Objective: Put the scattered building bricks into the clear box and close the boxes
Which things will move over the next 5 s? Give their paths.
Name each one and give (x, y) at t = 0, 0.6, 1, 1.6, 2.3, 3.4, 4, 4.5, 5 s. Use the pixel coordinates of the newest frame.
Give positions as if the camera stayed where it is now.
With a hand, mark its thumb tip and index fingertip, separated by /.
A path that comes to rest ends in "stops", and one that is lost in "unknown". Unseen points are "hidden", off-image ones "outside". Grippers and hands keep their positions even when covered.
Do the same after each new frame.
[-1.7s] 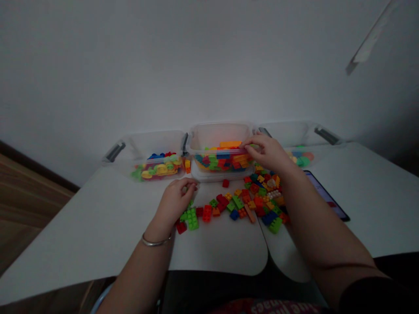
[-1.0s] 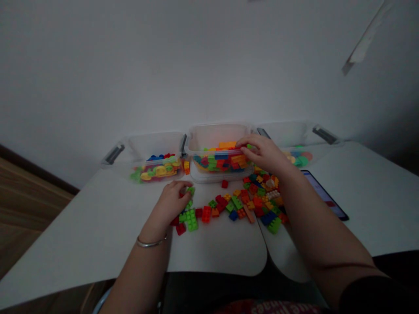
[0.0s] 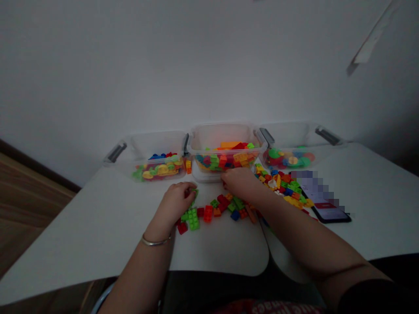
small red brick: (224, 185) (222, 185) (222, 173) (244, 146) (236, 145) stops
small green brick: (196, 192) (196, 192) (196, 192) (196, 192) (195, 192) (204, 188) (207, 186) (255, 138) hidden
left hand: (194, 192)/(197, 189) (194, 192)/(197, 189) (195, 192)/(198, 189) (195, 192)/(197, 189) (196, 193)/(197, 190) (204, 193)/(205, 183) (204, 191)/(204, 184) (196, 186)/(197, 179) (193, 182)/(198, 173)
right hand: (227, 182)/(226, 184) (222, 189)/(221, 186) (224, 173)/(215, 171) (249, 145)/(244, 149) (247, 143)/(241, 144) (205, 192)/(205, 189) (206, 186)/(208, 183) (257, 139)/(251, 138) (253, 145)/(251, 148)

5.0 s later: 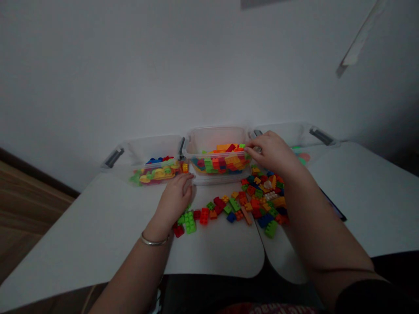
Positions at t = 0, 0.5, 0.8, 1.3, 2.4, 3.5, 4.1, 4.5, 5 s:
narrow yellow brick: (185, 167) (183, 166) (183, 167) (183, 187) (201, 184) (238, 145) hidden hidden hidden
large lime green brick: (189, 222) (189, 222) (189, 222) (189, 222) (189, 222) (189, 222) (189, 222) (190, 221) (203, 213)
orange-red brick: (204, 216) (204, 216) (204, 216) (204, 216) (204, 216) (204, 216) (204, 216) (204, 216) (216, 212)
left hand: (189, 185)/(193, 176) (188, 179)/(191, 163) (187, 177)/(189, 166) (179, 189)/(186, 182) (202, 187)/(199, 184) (198, 189)/(201, 185) (200, 191)/(203, 187) (193, 234)/(197, 197) (211, 220)/(211, 192)
right hand: (246, 149)/(245, 152) (245, 149)/(245, 153) (245, 149)/(246, 156) (245, 151)/(247, 157) (207, 184)/(205, 179) (246, 145)/(240, 143) (235, 152)/(236, 158) (234, 153)/(240, 163) (232, 154)/(229, 155)

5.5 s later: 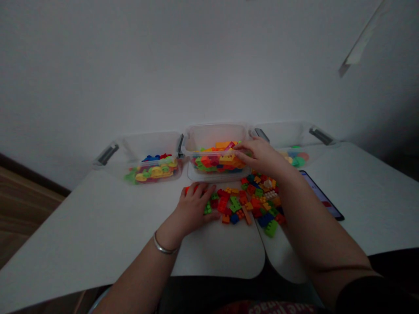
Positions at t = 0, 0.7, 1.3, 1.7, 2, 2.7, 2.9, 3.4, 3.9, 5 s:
red brick: hidden hidden hidden hidden (222, 185) (243, 143) hidden hidden hidden hidden
left hand: (217, 213)/(214, 187) (204, 221)/(202, 187) (203, 199)/(208, 185) (208, 193)/(216, 187) (209, 195)/(213, 192) stops
right hand: (235, 153)/(232, 152) (233, 152)/(230, 149) (226, 188)/(224, 190) (223, 188)/(225, 185) (223, 187)/(225, 184) (248, 145)/(244, 141) (243, 150)/(239, 149) (242, 149)/(241, 152) (232, 168)/(227, 171) (225, 185)/(223, 190)

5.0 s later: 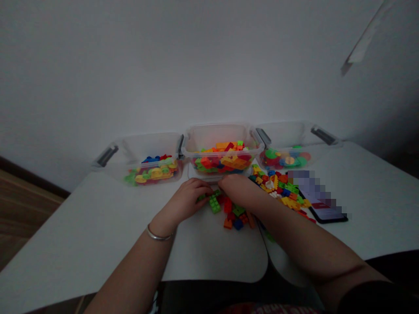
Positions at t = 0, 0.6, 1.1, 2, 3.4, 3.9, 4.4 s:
small green brick: (216, 194) (216, 194) (216, 194) (216, 194) (212, 189) (216, 178) (238, 146)
right hand: (225, 187)/(223, 191) (237, 147)/(235, 143) (233, 151)/(234, 158) (225, 177)/(218, 179) (213, 191)/(210, 191) (216, 179)/(211, 179) (240, 147)/(233, 145)

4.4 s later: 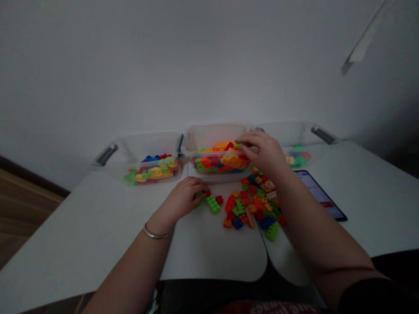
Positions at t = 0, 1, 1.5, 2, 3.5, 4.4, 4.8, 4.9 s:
left hand: (206, 193)/(210, 193) (206, 195)/(210, 194) (202, 192)/(207, 191) (203, 193)/(209, 192) (204, 194)/(208, 193) (193, 187)/(200, 185) stops
right hand: (241, 146)/(234, 144) (227, 173)/(224, 175) (219, 199)/(216, 199) (218, 193)/(212, 196) (228, 157)/(223, 152) (214, 188)/(207, 193) (214, 192)/(205, 195) (214, 193)/(205, 195)

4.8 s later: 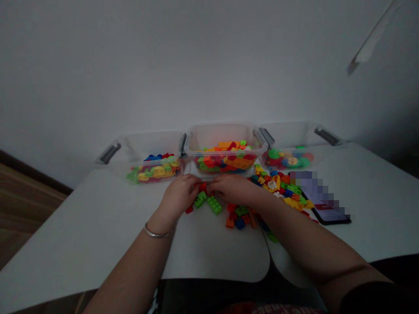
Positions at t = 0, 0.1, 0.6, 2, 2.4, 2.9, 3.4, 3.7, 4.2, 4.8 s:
orange-red brick: (232, 204) (232, 204) (232, 204) (232, 204) (232, 204) (232, 204) (232, 204) (230, 205) (220, 198) (231, 176)
small orange-red brick: (211, 191) (211, 191) (212, 190) (234, 146) hidden hidden hidden hidden hidden hidden
right hand: (217, 192)/(208, 195) (217, 192)/(208, 195) (215, 191)/(210, 191) (239, 148)/(232, 148) (238, 151)/(232, 139) (220, 181)/(213, 183) (235, 198)/(225, 197) (233, 198)/(225, 197) (224, 194)/(218, 193) (231, 181)/(218, 170)

